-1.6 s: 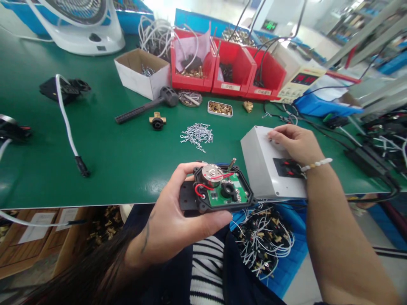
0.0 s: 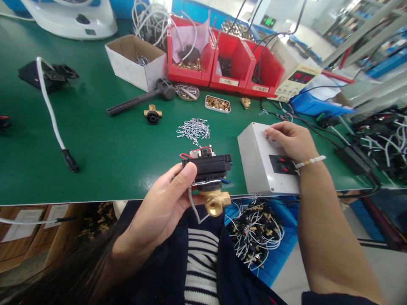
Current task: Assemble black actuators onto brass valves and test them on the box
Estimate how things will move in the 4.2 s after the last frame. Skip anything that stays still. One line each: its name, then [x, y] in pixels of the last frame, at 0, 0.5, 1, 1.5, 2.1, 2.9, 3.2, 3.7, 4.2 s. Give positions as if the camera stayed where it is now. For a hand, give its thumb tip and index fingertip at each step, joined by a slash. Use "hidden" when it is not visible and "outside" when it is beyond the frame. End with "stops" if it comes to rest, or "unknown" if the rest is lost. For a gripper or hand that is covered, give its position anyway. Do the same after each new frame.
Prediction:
black actuator assembled with brass valve: [207, 176] [208, 176] [207, 174] [186, 174] [172, 181] [179, 184] [179, 184] [191, 173] [207, 179]
left hand: [197, 160]/[210, 160] [194, 161]/[207, 155] [189, 159]/[213, 162] [191, 164]/[203, 171] [186, 165]/[203, 177] [187, 174]/[211, 180] [183, 173]/[210, 179] [187, 156]/[213, 164] [208, 167]/[210, 158]

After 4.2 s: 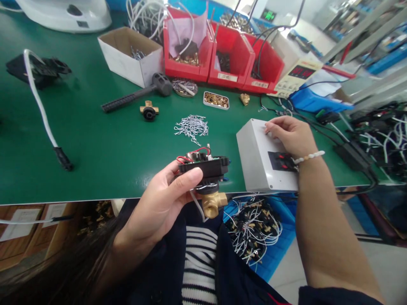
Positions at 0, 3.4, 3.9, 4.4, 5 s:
black actuator with white cable: [31, 70] [31, 70] [31, 70] [19, 68] [70, 154]
white test cable with black connector: [254, 195] [254, 195] [265, 197] [277, 191] [362, 250]
left hand: [205, 164]/[208, 155] [192, 206]/[185, 190] [88, 171]/[83, 161] [23, 147]/[21, 136] [218, 252]/[236, 235]
right hand: [265, 126]/[266, 127] [285, 239]/[287, 242] [226, 191]/[227, 189] [242, 189]/[244, 188] [276, 246]/[262, 228]

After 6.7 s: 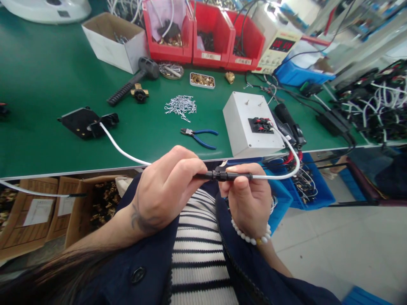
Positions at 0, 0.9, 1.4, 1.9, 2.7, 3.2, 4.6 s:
black actuator with white cable: [82, 123] [109, 129] [108, 129] [76, 108] [12, 86] stops
black actuator with white cable: [4, 110] [4, 110] [4, 110] [4, 110] [4, 110] outside [3, 152]
white test cable with black connector: [296, 171] [257, 163] [263, 156] [260, 161] [254, 170] [264, 166] [265, 155]
left hand: [211, 178]/[205, 174] [115, 130]/[97, 131] [107, 130]/[94, 120] [72, 111]/[58, 104] unknown
right hand: [239, 178]/[230, 171] [259, 98]/[260, 92] [214, 163]/[209, 159] unknown

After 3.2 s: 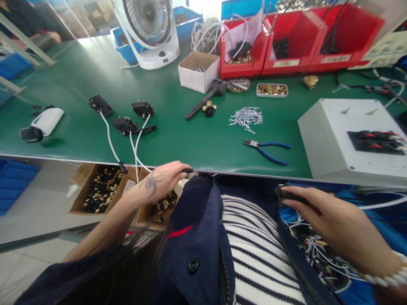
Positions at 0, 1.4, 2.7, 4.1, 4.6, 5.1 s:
black actuator with white cable: [125, 125] [152, 154] hidden [223, 144] stops
brass valve with black round mount: [209, 108] [209, 108] [209, 108] [209, 110] [248, 178] [258, 191]
white test cable with black connector: [385, 204] [406, 191] [366, 199] stops
left hand: [184, 176]/[187, 174] [270, 192]/[258, 183] unknown
right hand: [289, 202]/[279, 191] [278, 190]/[270, 185] [341, 107]/[346, 112] [267, 216]/[271, 229] unknown

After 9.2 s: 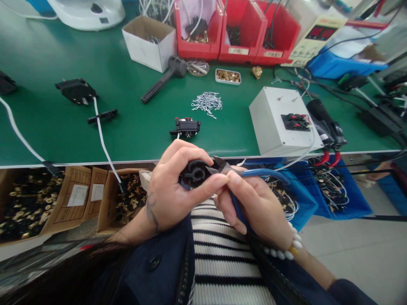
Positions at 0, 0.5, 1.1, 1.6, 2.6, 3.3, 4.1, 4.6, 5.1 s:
brass valve with black round mount: [195, 174] [193, 172] [199, 157] [202, 157] [192, 168] [190, 176] [189, 154] [195, 157] [216, 154]
blue-handled cutting pliers: [238, 177] [234, 177] [239, 168] [236, 171] [232, 175] [231, 180] [229, 136] stops
left hand: [223, 173]/[211, 164] [221, 168]/[211, 167] [222, 170]/[201, 146] [213, 164]/[209, 145] [227, 175]/[204, 157] [223, 177]/[206, 168] [208, 163]/[198, 137] [223, 167]/[205, 140] [167, 128]/[164, 137]
right hand: [224, 166]/[228, 209] [221, 165]/[218, 194] [234, 151]/[219, 178] [227, 158]/[218, 186] [221, 165]/[220, 206] [218, 169]/[216, 204] [212, 142]/[214, 148] [187, 178]/[189, 145] [205, 166]/[208, 156]

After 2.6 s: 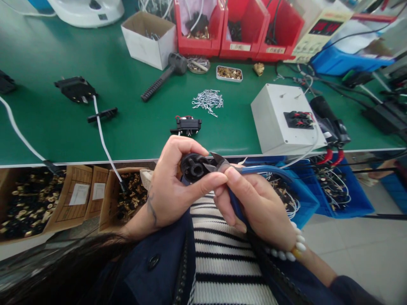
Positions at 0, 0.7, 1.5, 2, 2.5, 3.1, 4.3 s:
black actuator with white cable: [187, 125] [187, 125] [187, 125] [187, 125] [187, 125] [197, 122] [216, 122]
brass valve with black round mount: [194, 167] [192, 175] [190, 153] [197, 156] [218, 152] [216, 171] [215, 163]
blue-handled cutting pliers: [235, 174] [233, 179] [231, 134] stops
left hand: [229, 173]/[205, 156] [225, 176]/[208, 167] [210, 162]/[200, 135] [225, 166]/[206, 138] [168, 126]/[165, 136] [211, 127]/[194, 122] [210, 123]/[219, 85]
right hand: [224, 163]/[222, 206] [220, 168]/[218, 204] [214, 141]/[215, 146] [188, 177]/[191, 144] [207, 164]/[209, 155] [197, 190]/[208, 162] [226, 160]/[210, 153]

